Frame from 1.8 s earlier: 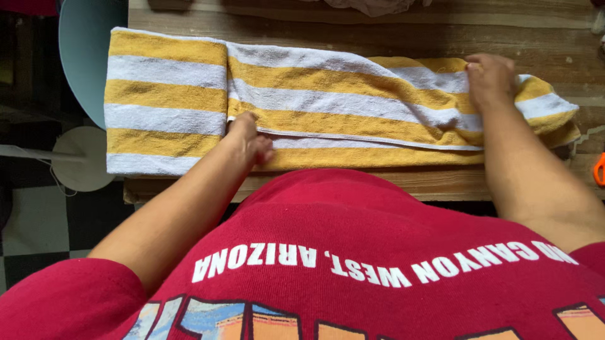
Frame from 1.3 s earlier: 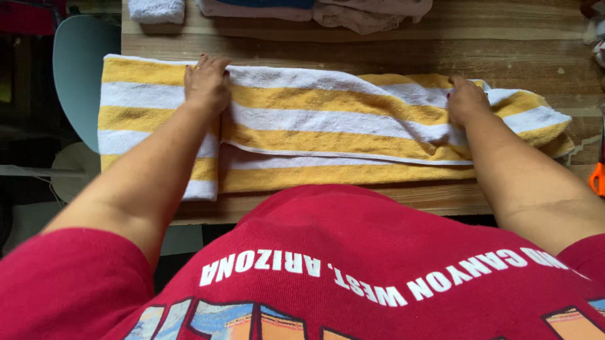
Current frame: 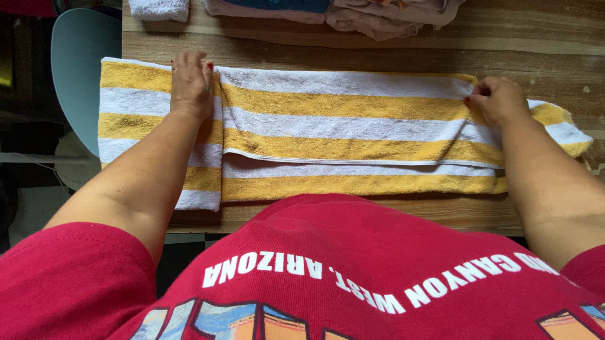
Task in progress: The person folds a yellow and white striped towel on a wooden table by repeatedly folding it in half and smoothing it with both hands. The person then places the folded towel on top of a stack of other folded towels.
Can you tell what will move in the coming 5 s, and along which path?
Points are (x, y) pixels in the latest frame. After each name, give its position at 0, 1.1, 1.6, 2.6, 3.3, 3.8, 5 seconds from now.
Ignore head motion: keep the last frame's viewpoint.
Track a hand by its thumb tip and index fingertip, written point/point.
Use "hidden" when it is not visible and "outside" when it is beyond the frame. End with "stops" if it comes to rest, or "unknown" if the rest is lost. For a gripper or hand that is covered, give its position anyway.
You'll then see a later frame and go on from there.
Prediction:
yellow and white striped towel: (331, 132) (335, 133) (344, 135) (338, 133) stops
left hand: (209, 64)/(205, 58) (255, 84)/(233, 50) (278, 133)/(246, 104) (277, 117)/(254, 88) (280, 120)/(253, 91) (305, 159)/(306, 127) (281, 146)/(284, 143)
right hand: (469, 100)/(479, 91) (378, 83)/(392, 54) (392, 122)/(402, 96) (463, 134)/(483, 135) (514, 136)/(530, 146) (345, 150)/(340, 126) (362, 153)/(363, 147)

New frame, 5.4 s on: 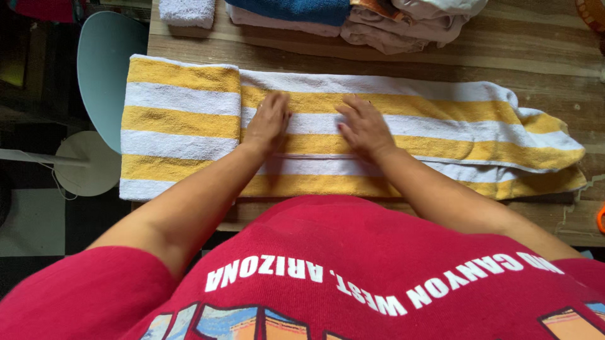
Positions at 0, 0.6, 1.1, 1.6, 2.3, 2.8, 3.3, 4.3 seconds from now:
yellow and white striped towel: (340, 135) (334, 138) (337, 135) (339, 130) (347, 131) (350, 131) (351, 126) (362, 142)
left hand: (291, 115)/(286, 98) (249, 74)/(221, 68) (257, 90)/(225, 69) (273, 101)/(261, 74) (312, 130)/(296, 100) (268, 104)/(250, 75) (275, 84)/(261, 55) (239, 131)/(218, 103)
right hand: (340, 122)/(340, 105) (359, 95)/(363, 72) (389, 105)/(385, 82) (416, 91)/(423, 69) (323, 126)/(321, 99) (388, 115)/(397, 91) (387, 118)/(398, 94) (284, 138)/(281, 110)

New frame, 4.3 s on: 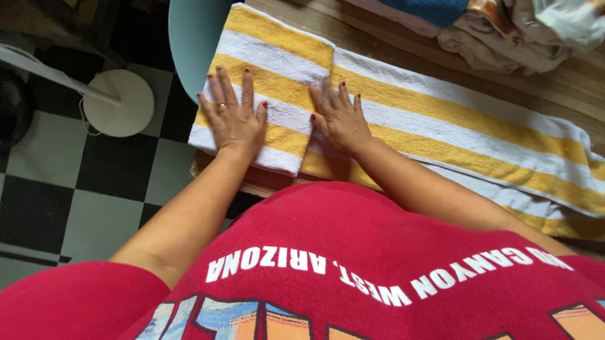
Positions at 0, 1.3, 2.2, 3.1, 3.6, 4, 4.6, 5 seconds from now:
yellow and white striped towel: (392, 132) (393, 140) (441, 133) (445, 129) (447, 133) (438, 131) (434, 132) (438, 129)
left hand: (266, 103)/(248, 70) (240, 105)/(240, 101) (328, 111)/(311, 72) (328, 100)/(311, 65) (354, 113)/(343, 70) (346, 81)/(329, 43) (342, 102)/(340, 62) (317, 185)/(335, 160)
right hand: (311, 117)/(311, 87) (306, 133)/(305, 104) (403, 108)/(390, 105) (394, 97)/(421, 71) (365, 88)/(375, 60) (360, 110)/(371, 77) (389, 69)/(412, 49) (351, 152)/(354, 121)

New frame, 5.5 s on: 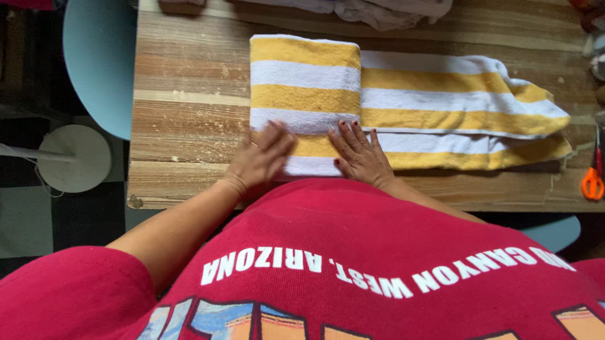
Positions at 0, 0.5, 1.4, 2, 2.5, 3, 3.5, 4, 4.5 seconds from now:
yellow and white striped towel: (395, 110) (394, 113) (311, 103) (309, 107) (305, 106) (296, 109) stops
left hand: (285, 162)/(293, 134) (280, 112)/(273, 112) (244, 97)/(222, 67) (276, 119)/(277, 94) (299, 133)/(295, 103) (301, 106)/(296, 71) (311, 118)/(273, 65) (308, 120)/(276, 71) (312, 162)/(318, 132)
right hand: (335, 160)/(331, 132) (341, 132)/(363, 106) (325, 117)/(335, 87) (351, 109)/(361, 85) (353, 105)/(358, 81) (329, 110)/(322, 87) (302, 103)/(293, 82) (314, 96)/(326, 60) (362, 124)/(375, 95)

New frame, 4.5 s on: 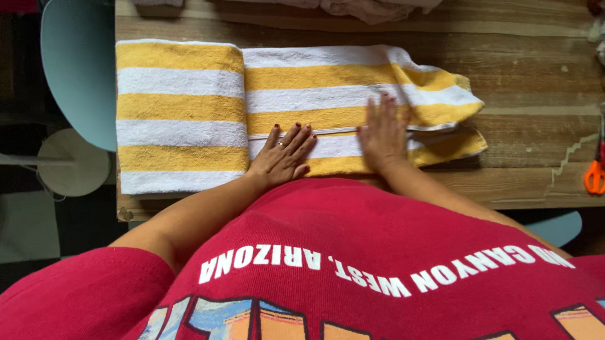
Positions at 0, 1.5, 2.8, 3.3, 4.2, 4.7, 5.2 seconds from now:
left hand: (310, 166)/(315, 135) (314, 184)/(325, 155) (311, 185)/(321, 155) (310, 184)/(321, 156) (310, 186)/(321, 156) (302, 183)/(322, 160) (292, 151)/(310, 133)
right hand: (359, 126)/(371, 96) (491, 141)/(499, 146) (475, 136)/(488, 137) (460, 126)/(466, 123) (487, 104)/(511, 103) (385, 170)/(381, 155) (447, 99)/(452, 95)

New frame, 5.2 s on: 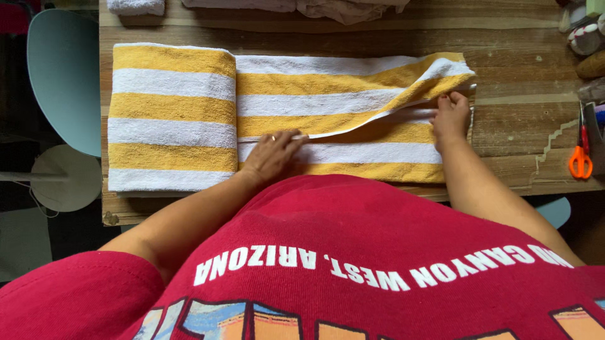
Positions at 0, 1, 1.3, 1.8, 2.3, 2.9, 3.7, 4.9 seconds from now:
left hand: (290, 151)/(307, 133) (296, 134)/(299, 128) (298, 139)/(299, 131) (297, 117)/(296, 112) (297, 149)/(307, 133) (269, 109)/(252, 75) (267, 101)/(239, 74) (304, 154)/(307, 124)
right hand: (442, 99)/(447, 95) (448, 73)/(454, 75) (447, 73)/(449, 70) (489, 64)/(496, 60) (475, 104)/(473, 106) (453, 78)/(455, 82) (366, 89)/(369, 61) (467, 119)/(460, 123)

